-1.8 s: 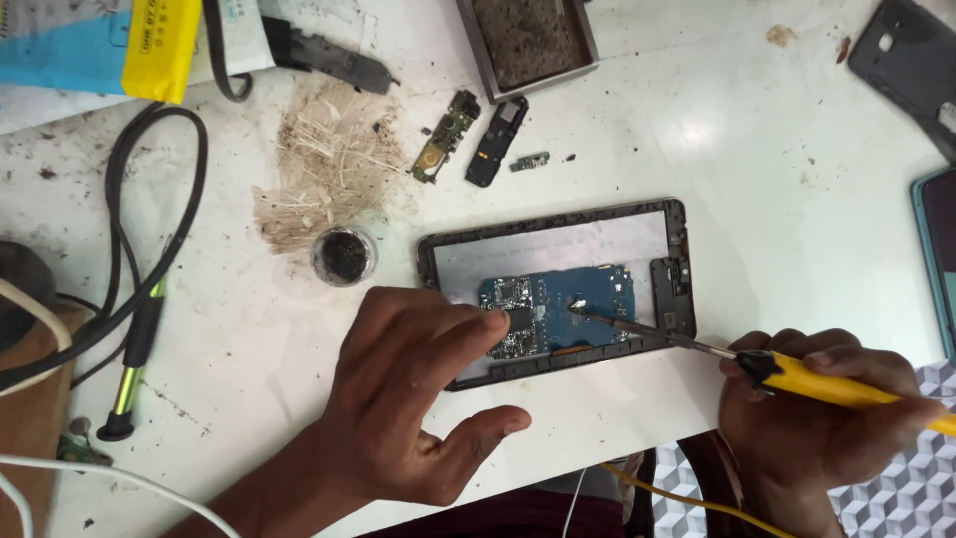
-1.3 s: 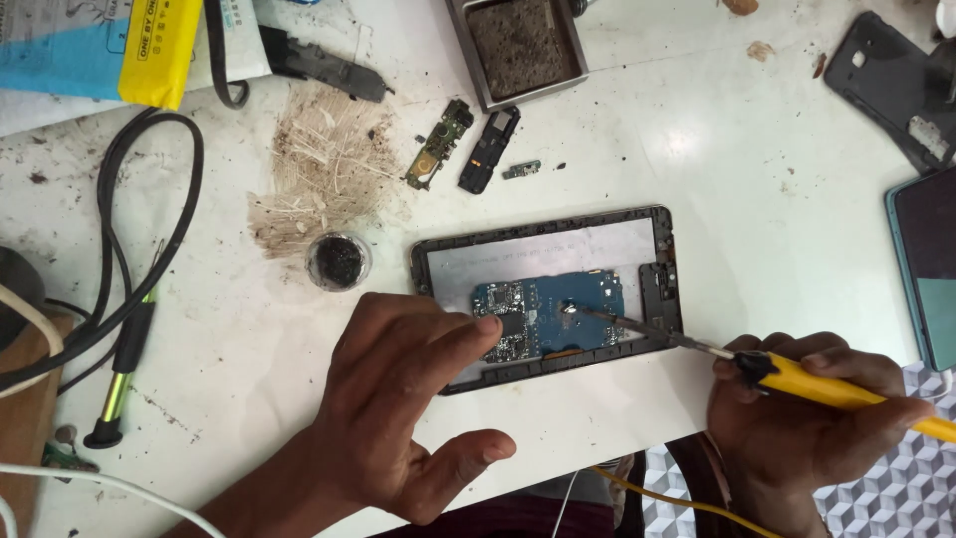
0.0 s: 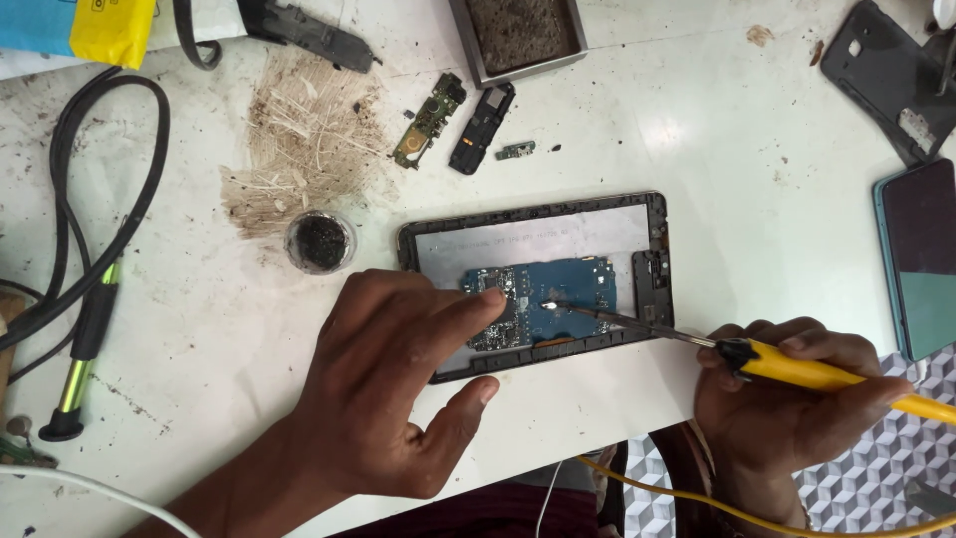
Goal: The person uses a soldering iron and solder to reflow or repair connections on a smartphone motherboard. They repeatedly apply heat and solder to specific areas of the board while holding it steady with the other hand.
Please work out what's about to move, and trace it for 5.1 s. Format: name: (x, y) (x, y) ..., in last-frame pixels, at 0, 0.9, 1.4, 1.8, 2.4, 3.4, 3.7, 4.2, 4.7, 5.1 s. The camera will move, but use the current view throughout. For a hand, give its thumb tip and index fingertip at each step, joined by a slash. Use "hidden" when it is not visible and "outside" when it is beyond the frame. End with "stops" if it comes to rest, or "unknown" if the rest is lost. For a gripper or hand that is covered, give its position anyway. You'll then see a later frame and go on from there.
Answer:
yellow soldering iron: (768, 362) (749, 362) (767, 371) (758, 365) (747, 369) (742, 364) (745, 361) (756, 363) (739, 355) (762, 362)
blue phone motherboard: (539, 303) (536, 314) (533, 318) (537, 323) (537, 321) (539, 316) stops
small round jar of dark flux: (320, 242) (320, 242) (320, 242) (256, 240) stops
left hand: (489, 377)/(489, 297) (479, 371)/(489, 277) (475, 373)/(485, 275) (473, 341)/(424, 238) (490, 377)/(463, 252) (484, 372)/(477, 257) stops
right hand: (895, 397)/(797, 365) (882, 387)/(773, 363) (892, 392)/(791, 374) (882, 396)/(782, 371) (870, 398)/(770, 367) (856, 403)/(765, 366) (865, 401)/(763, 364) (874, 390)/(776, 366) (852, 393)/(767, 351) (884, 395)/(787, 369)

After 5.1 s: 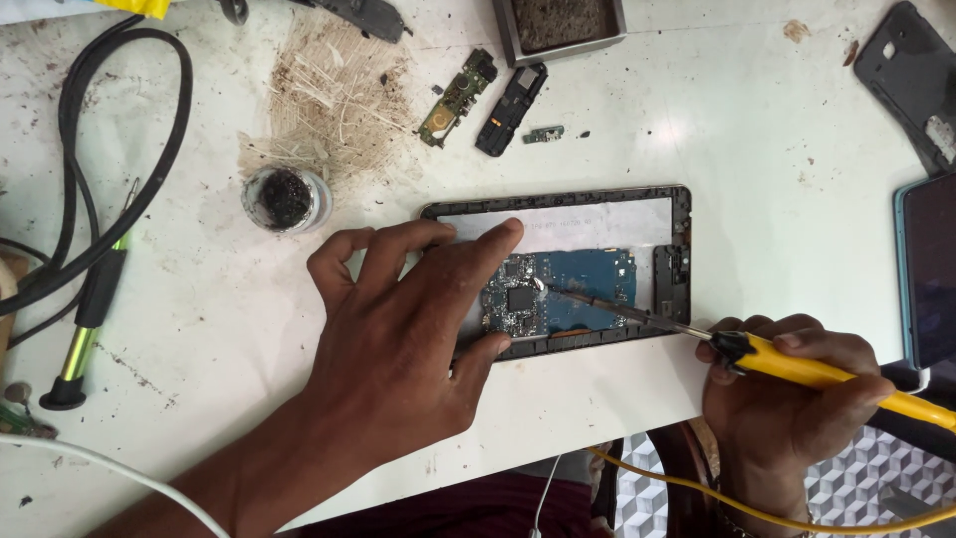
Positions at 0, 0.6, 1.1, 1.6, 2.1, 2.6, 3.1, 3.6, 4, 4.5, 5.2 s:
yellow soldering iron: (765, 356) (747, 348) (768, 356) (751, 352) (745, 352) (763, 357) (748, 355) (755, 358) (751, 359) (746, 353) (745, 354)
right hand: (882, 388)/(789, 362) (859, 385)/(768, 350) (893, 388)/(785, 362) (870, 390)/(772, 356) (866, 400)/(773, 352) (887, 392)/(777, 365) (867, 391)/(768, 359) (880, 401)/(772, 362) (876, 396)/(769, 363) (864, 401)/(770, 358) (864, 408)/(767, 360)

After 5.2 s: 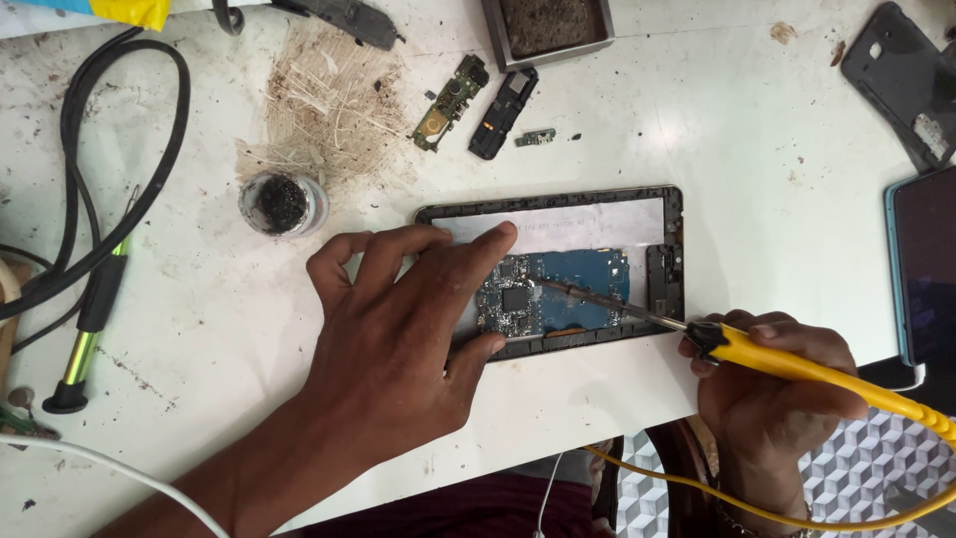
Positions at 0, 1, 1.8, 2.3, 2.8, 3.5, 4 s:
yellow soldering iron: (739, 347) (737, 356) (623, 464) (547, 477) (545, 466) (547, 469) (810, 426)
blue phone motherboard: (553, 293) (553, 293) (544, 282) (544, 282) (544, 282) (544, 282) (536, 279)
left hand: (498, 346)/(505, 231) (497, 348)/(506, 232) (557, 518)/(604, 498) (518, 518)/(571, 501) (522, 530)/(574, 508) outside/(565, 504) (534, 394)/(522, 318)
right hand: (858, 397)/(762, 352) (852, 411)/(763, 355) (605, 490)/(634, 476) (818, 493)/(795, 379) (917, 240)/(942, 220) (573, 482)/(624, 469) (811, 438)/(778, 379)

